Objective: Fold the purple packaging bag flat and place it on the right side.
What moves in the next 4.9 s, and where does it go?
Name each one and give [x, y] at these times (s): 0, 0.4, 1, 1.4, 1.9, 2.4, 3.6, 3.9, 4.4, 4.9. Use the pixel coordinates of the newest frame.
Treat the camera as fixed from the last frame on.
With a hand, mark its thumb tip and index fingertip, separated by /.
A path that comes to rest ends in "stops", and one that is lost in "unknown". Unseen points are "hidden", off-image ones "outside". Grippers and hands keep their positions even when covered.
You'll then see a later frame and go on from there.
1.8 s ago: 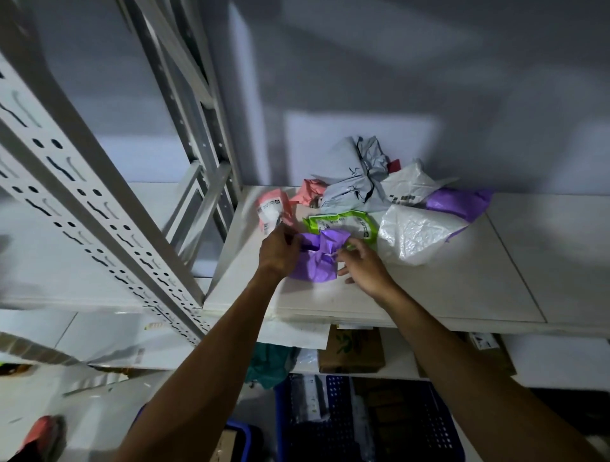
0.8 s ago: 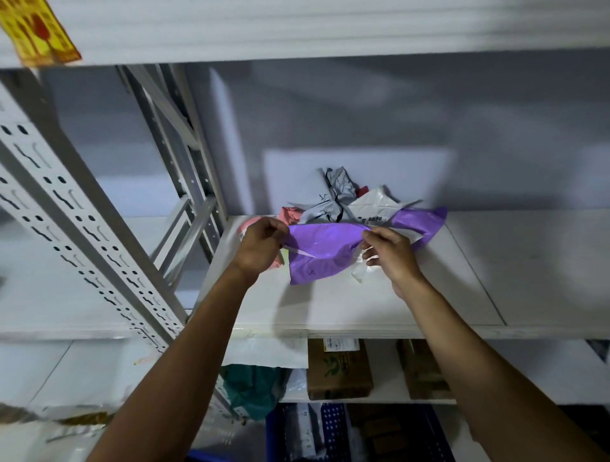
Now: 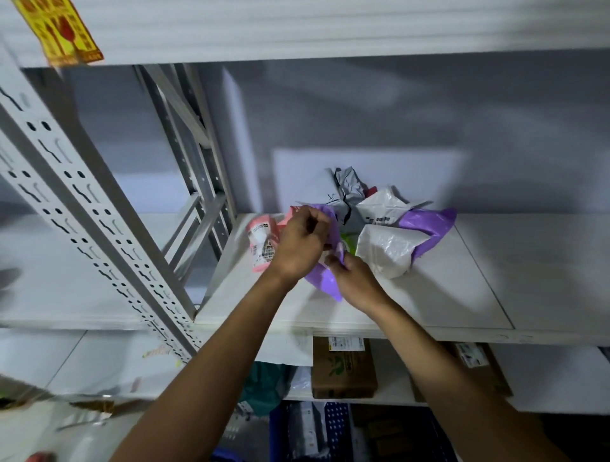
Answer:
purple packaging bag: [327, 257] [324, 243] [327, 265] [334, 263] [325, 263] [326, 292] [330, 294] [329, 298] [331, 295] [330, 287]
left hand: [323, 223]/[327, 224] [296, 217]/[301, 225] [314, 233]/[310, 251] [318, 226]/[304, 247] [298, 209]/[294, 237] [302, 271]/[286, 265] [324, 300]/[319, 281] [319, 293]/[316, 281] [322, 287]/[316, 278] [323, 284]/[319, 274]
right hand: [328, 254]/[321, 262] [342, 245]/[336, 237] [337, 230]/[336, 222] [360, 213]/[357, 224] [349, 231]/[351, 245] [354, 275]/[345, 281] [323, 286]/[324, 275] [336, 290]/[338, 277] [344, 286]/[345, 271] [357, 288]/[363, 273]

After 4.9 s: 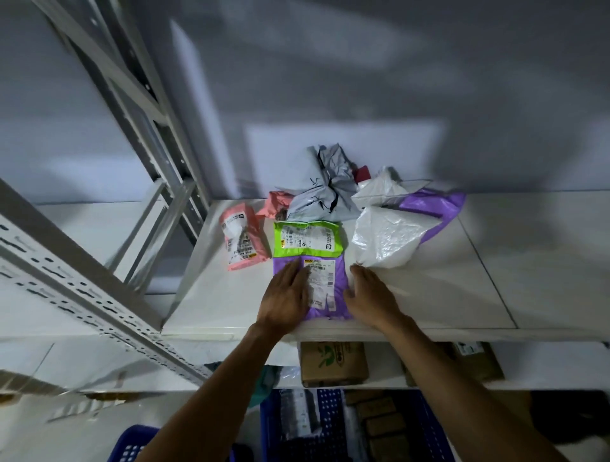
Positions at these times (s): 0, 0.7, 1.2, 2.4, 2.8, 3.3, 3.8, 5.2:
purple packaging bag: [315, 286] [324, 289] [314, 295] [316, 293] [313, 297] [315, 297] [313, 292] [334, 305]
left hand: [307, 284]/[303, 270] [320, 308]/[311, 280] [319, 301]/[299, 273] [317, 305]/[311, 284] [303, 300]/[291, 278] [306, 296]/[287, 277] [313, 294]/[305, 275] [337, 311]/[324, 283]
right hand: [345, 287]/[351, 269] [297, 288]/[301, 269] [322, 294]/[324, 280] [309, 288]/[313, 274] [325, 292]/[332, 270] [327, 291]/[333, 267] [319, 290]/[319, 273] [355, 300]/[359, 280]

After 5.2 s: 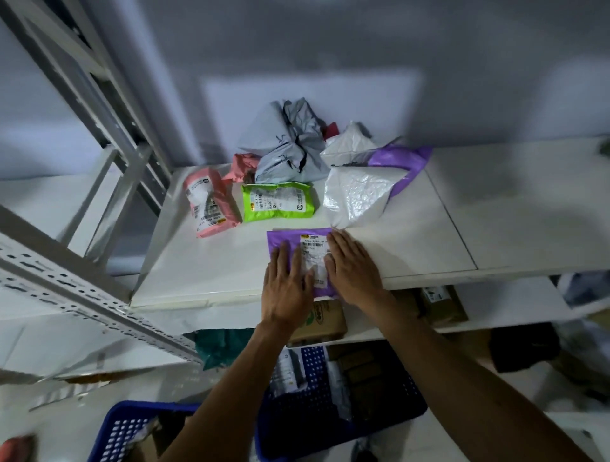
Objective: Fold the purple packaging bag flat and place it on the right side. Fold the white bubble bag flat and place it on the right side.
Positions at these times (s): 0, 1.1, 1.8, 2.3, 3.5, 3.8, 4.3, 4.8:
purple packaging bag: [307, 262] [404, 233] [400, 242] stops
white bubble bag: [358, 194] [358, 194] [358, 194] [354, 197] [314, 179] [308, 164] [320, 167] [289, 214]
left hand: [310, 267]/[296, 241] [399, 251]/[391, 229] [354, 251]/[350, 239] [326, 241]/[308, 212] [209, 148]/[219, 180] [194, 171]/[216, 187] [214, 180]/[261, 186] [244, 202]/[255, 194]
right hand: [328, 256]/[332, 238] [408, 239]/[407, 223] [426, 180]/[410, 198] [396, 166]/[390, 178] [391, 166]/[389, 184] [395, 172]/[392, 182] [398, 193]/[390, 193] [365, 213]/[386, 179]

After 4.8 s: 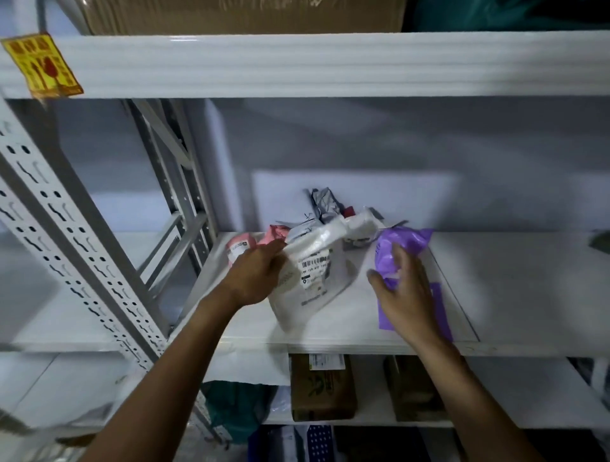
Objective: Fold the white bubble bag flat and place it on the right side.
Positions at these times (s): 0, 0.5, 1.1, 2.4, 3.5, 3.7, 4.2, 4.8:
white bubble bag: [311, 271] [305, 297] [318, 283] [318, 302] stops
left hand: [279, 258]/[287, 253] [301, 250]/[300, 246] [280, 251]/[289, 255] [312, 319]/[305, 297] [310, 305]/[308, 287] [312, 301]/[310, 288] [312, 292]/[307, 275] [311, 288]/[307, 272]
right hand: [368, 272]/[385, 249] [329, 261]/[344, 275] [368, 225]/[363, 222] [314, 320]/[313, 308] [315, 308]/[315, 294] [316, 305]/[316, 294] [316, 297]/[320, 278] [317, 295]/[319, 280]

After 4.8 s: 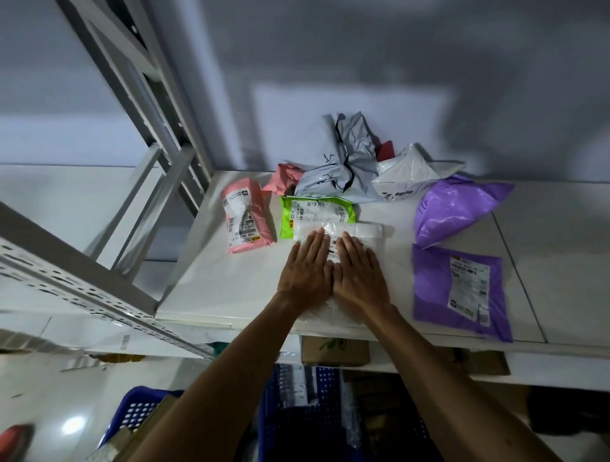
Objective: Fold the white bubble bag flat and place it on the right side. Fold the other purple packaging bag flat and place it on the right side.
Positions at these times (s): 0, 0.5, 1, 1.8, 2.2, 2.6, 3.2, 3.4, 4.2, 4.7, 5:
white bubble bag: [335, 272] [336, 269] [337, 270] [336, 279] [333, 275] [336, 271] [334, 274] [338, 275] [371, 279] stops
left hand: [330, 260]/[325, 235] [331, 258]/[330, 235] [338, 261]/[328, 235] [329, 302]/[315, 266] [331, 292]/[318, 272] [329, 264]/[322, 249] [329, 263]/[320, 234] [335, 264]/[324, 235] [367, 267]/[352, 242] [430, 242]/[409, 213] [444, 235]/[428, 204]
right hand: [337, 266]/[340, 244] [338, 261]/[343, 241] [343, 283]/[356, 261] [344, 299]/[354, 265] [344, 287]/[352, 277] [336, 279]/[341, 246] [334, 261]/[351, 234] [338, 263]/[355, 238] [373, 260]/[386, 242] [453, 237]/[448, 238] [493, 236]/[489, 228]

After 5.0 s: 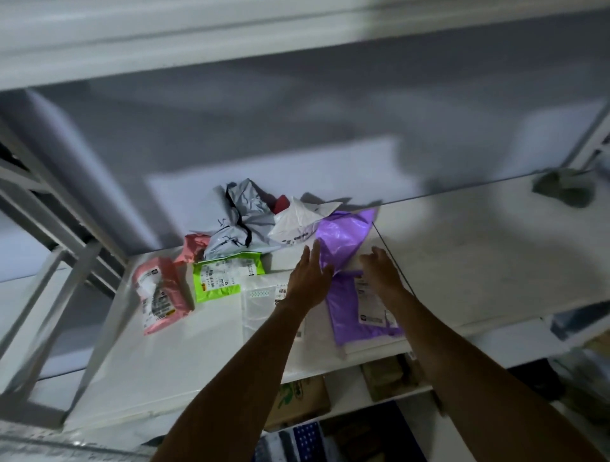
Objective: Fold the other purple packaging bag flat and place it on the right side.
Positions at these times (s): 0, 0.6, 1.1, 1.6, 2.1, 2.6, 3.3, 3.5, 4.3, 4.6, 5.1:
purple packaging bag: [343, 235] [344, 235] [344, 226] [298, 227] [196, 301] [174, 307] [185, 319] [191, 318] [177, 329] [181, 339] [191, 354]
left hand: [332, 264]/[315, 241] [337, 264]/[320, 239] [336, 260]/[334, 233] [311, 245]/[308, 249] [166, 310]/[198, 300] [112, 335]/[146, 336] [149, 355]/[165, 350] [154, 346]/[170, 339] [90, 324]/[111, 328] [103, 331]/[125, 335] [108, 322]/[125, 335]
right hand: [363, 255]/[369, 248] [351, 258]/[348, 258] [350, 242]/[344, 234] [302, 282]/[306, 251] [230, 303]/[236, 295] [200, 310]/[196, 308] [174, 374]/[189, 381] [176, 374]/[177, 369] [195, 385]/[189, 382] [196, 362]/[199, 372] [225, 362]/[217, 377]

